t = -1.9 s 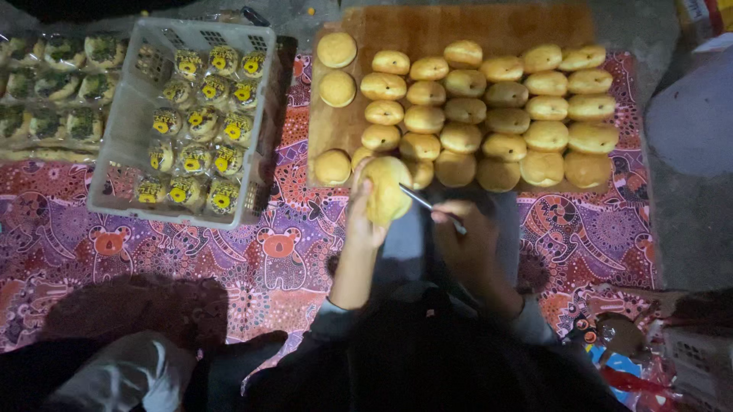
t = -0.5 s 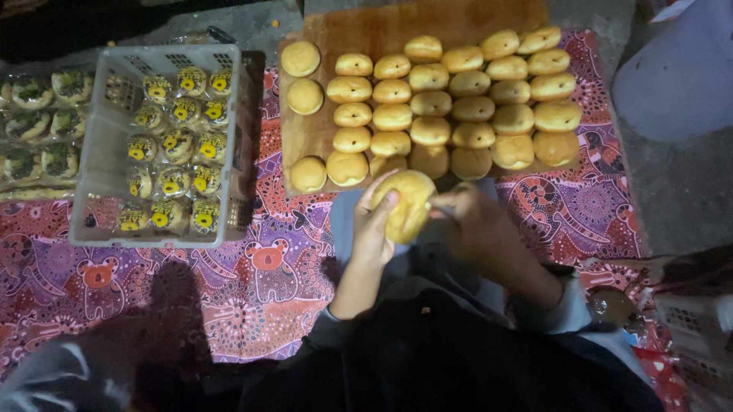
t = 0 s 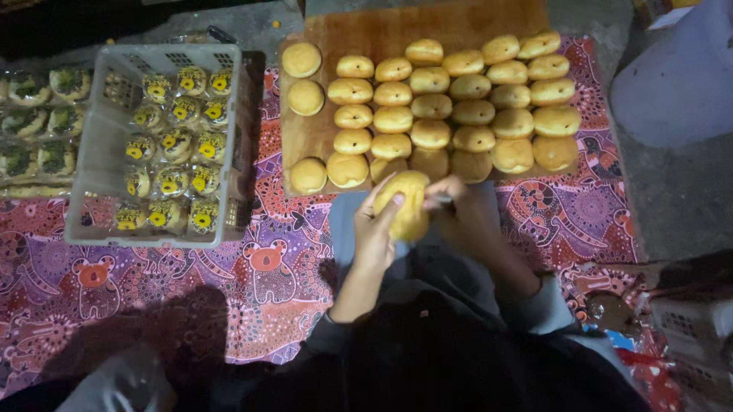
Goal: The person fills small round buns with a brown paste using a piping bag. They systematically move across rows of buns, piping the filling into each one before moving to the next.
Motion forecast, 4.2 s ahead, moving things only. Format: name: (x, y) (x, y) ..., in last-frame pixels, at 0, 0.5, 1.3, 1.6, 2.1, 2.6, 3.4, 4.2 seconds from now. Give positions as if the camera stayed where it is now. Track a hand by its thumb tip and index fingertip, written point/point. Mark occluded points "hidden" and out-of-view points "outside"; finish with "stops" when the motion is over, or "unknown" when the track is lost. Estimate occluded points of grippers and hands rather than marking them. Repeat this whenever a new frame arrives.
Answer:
round golden bun: (404, 205) (374, 196) (311, 146) stops
round golden bun: (306, 96) (306, 96) (306, 96) (319, 81) (365, 182) (402, 214) (392, 201) (322, 125)
thin metal poking tool: (441, 199) (397, 193) (491, 205) (469, 193) (410, 188) (437, 215) hidden (474, 180)
left hand: (401, 198)/(398, 175) (388, 221)/(371, 171) (305, 96)/(292, 98) (329, 94)/(308, 80) (346, 171)/(358, 154) (408, 197)/(411, 185) (387, 183)/(387, 174) (313, 116)/(322, 105)
right hand: (428, 205)/(436, 195) (384, 196)/(390, 183) (509, 191)/(510, 201) (483, 205)/(486, 198) (424, 190)/(426, 188) (441, 192)/(443, 200) (400, 173)/(410, 185) (497, 159)/(496, 175)

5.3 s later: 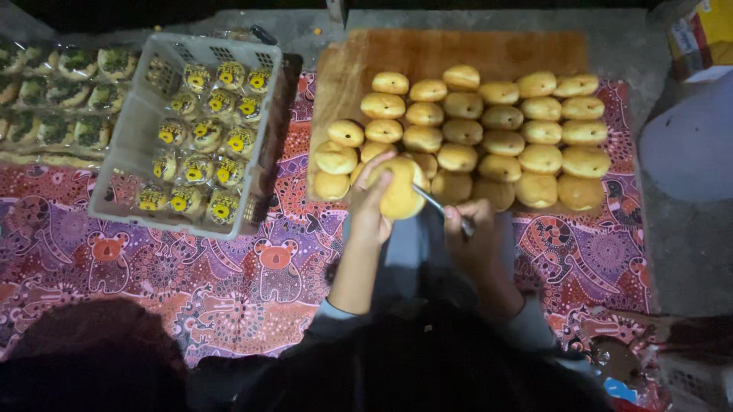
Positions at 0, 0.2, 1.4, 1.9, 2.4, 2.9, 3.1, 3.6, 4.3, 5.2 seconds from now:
round golden bun: (399, 189) (421, 220) (416, 210) (377, 174) (352, 119) (350, 113) (349, 114) (352, 130) stops
thin metal poking tool: (439, 206) hidden hidden (461, 190) (501, 289) (532, 366) (532, 372) hidden hidden hidden
piping bag of brown paste: (619, 358) (619, 358) (619, 358) (619, 358) (619, 358) (619, 358) (619, 358) (632, 376) (554, 272) (549, 279)
left hand: (392, 173)/(395, 153) (428, 207)/(429, 184) (402, 185)/(412, 182) (384, 193)/(385, 158) (343, 130)/(350, 111) (341, 116)/(342, 102) (343, 115)/(340, 101) (337, 177)/(327, 169) (517, 261)/(544, 260) (604, 278)/(589, 239)
right hand: (446, 208)/(457, 212) (446, 221)/(456, 227) (433, 187)/(436, 198) (479, 181)/(475, 179) (555, 343)/(560, 352) (555, 380)/(557, 386) (609, 400)/(605, 404) (683, 370)/(664, 368) (584, 302)/(599, 260) (577, 293)/(585, 274)

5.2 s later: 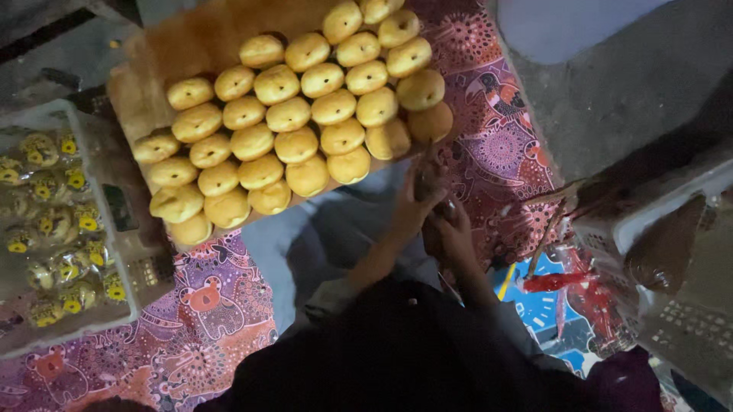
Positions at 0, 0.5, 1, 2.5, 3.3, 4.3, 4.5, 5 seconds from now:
piping bag of brown paste: (433, 192) (452, 199) (460, 204) (460, 198) (463, 187) (467, 184) (462, 184) (466, 169)
left hand: (444, 191)/(423, 157) (460, 190)/(441, 152) (461, 186)/(443, 154) (477, 207)/(466, 196) (460, 204)/(455, 192) (445, 174)/(457, 166) (443, 170)/(454, 166) (463, 175)/(462, 165)
right hand: (430, 214)/(435, 190) (452, 208)/(453, 186) (461, 206)/(459, 191) (432, 146)/(439, 142) (444, 172)/(453, 155) (421, 113)/(430, 123) (422, 107)/(427, 118) (439, 145)/(446, 119)

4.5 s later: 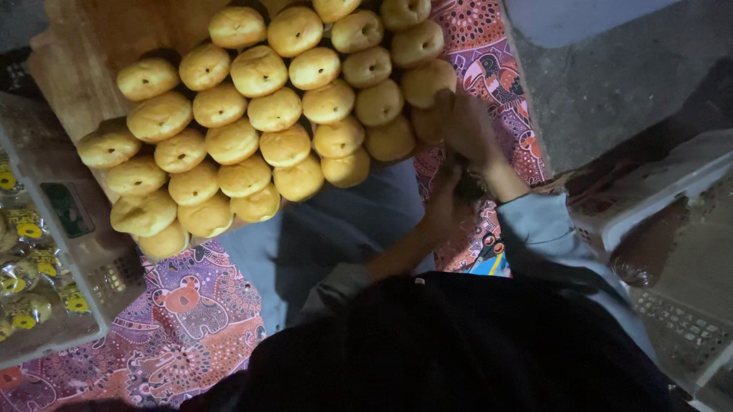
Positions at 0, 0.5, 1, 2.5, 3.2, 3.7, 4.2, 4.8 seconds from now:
piping bag of brown paste: (464, 169) (472, 156) (479, 113) (472, 81) (464, 43) (439, 37) (448, 33) (477, 3)
left hand: (458, 168)/(468, 162) (480, 175)/(478, 162) (507, 191)/(488, 139) (491, 136)/(475, 114) (389, 166)/(384, 141) (277, 154)/(262, 126) (295, 154)/(282, 129) (460, 60)/(453, 24)
right hand: (440, 96)/(442, 107) (461, 147)/(470, 115) (451, 96)/(450, 63) (449, 75)/(459, 48) (433, 40)/(436, 34) (416, 42)/(413, 21) (431, 23)/(432, 16) outside

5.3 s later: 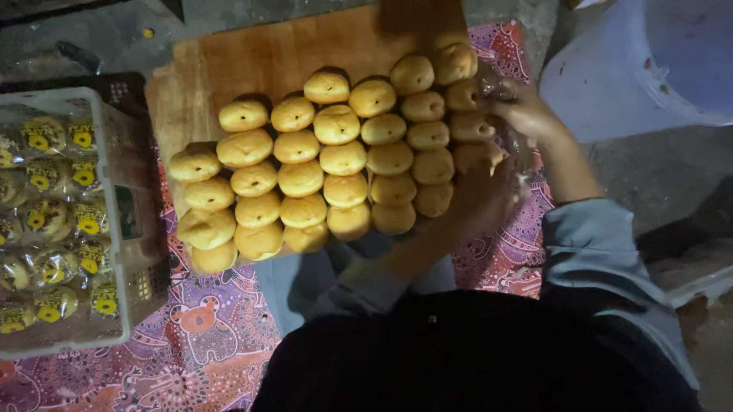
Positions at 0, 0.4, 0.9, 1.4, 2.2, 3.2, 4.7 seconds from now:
piping bag of brown paste: (504, 120) (506, 114) (487, 104) (489, 101) (465, 237) (413, 281) (419, 275)
left hand: (513, 185)/(511, 153) (443, 172)/(434, 152) (391, 159)/(382, 142) (390, 160)/(381, 143) (458, 282)/(459, 273) (416, 335)/(403, 328) (431, 320)/(431, 298)
right hand: (483, 104)/(481, 90) (471, 87)/(473, 88) (472, 76)/(483, 93) (480, 70)/(485, 86) (454, 253)/(451, 234) (410, 249)/(405, 246) (414, 254)/(410, 244)

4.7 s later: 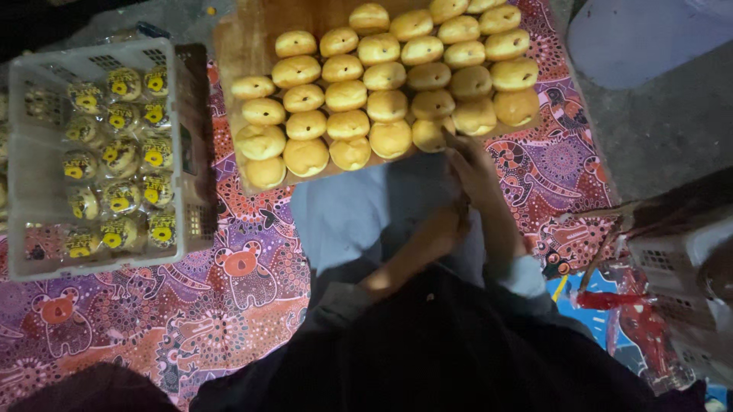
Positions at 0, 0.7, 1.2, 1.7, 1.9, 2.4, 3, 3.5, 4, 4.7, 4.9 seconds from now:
piping bag of brown paste: (457, 177) (458, 125) (461, 128) (478, 131) (461, 147) (513, 135) (562, 164) (570, 145) (568, 136) (560, 123) (549, 104)
left hand: (471, 222)/(469, 203) (378, 174)/(379, 165) (373, 163)/(374, 150) (476, 176)/(471, 190) (465, 164)/(465, 182) (480, 162)/(475, 173) (548, 165)/(549, 175) (554, 166)/(553, 157) (551, 148)/(549, 149) (526, 140)/(533, 153) (527, 159)/(514, 169)
right hand: (452, 153)/(447, 148) (446, 111)/(451, 110) (447, 118)/(449, 118) (491, 108)/(477, 104) (470, 143)/(456, 130) (528, 131)/(517, 107) (559, 172)/(544, 150) (568, 142)/(553, 147) (560, 139)/(549, 138) (556, 126)/(543, 123) (550, 113)/(538, 128)

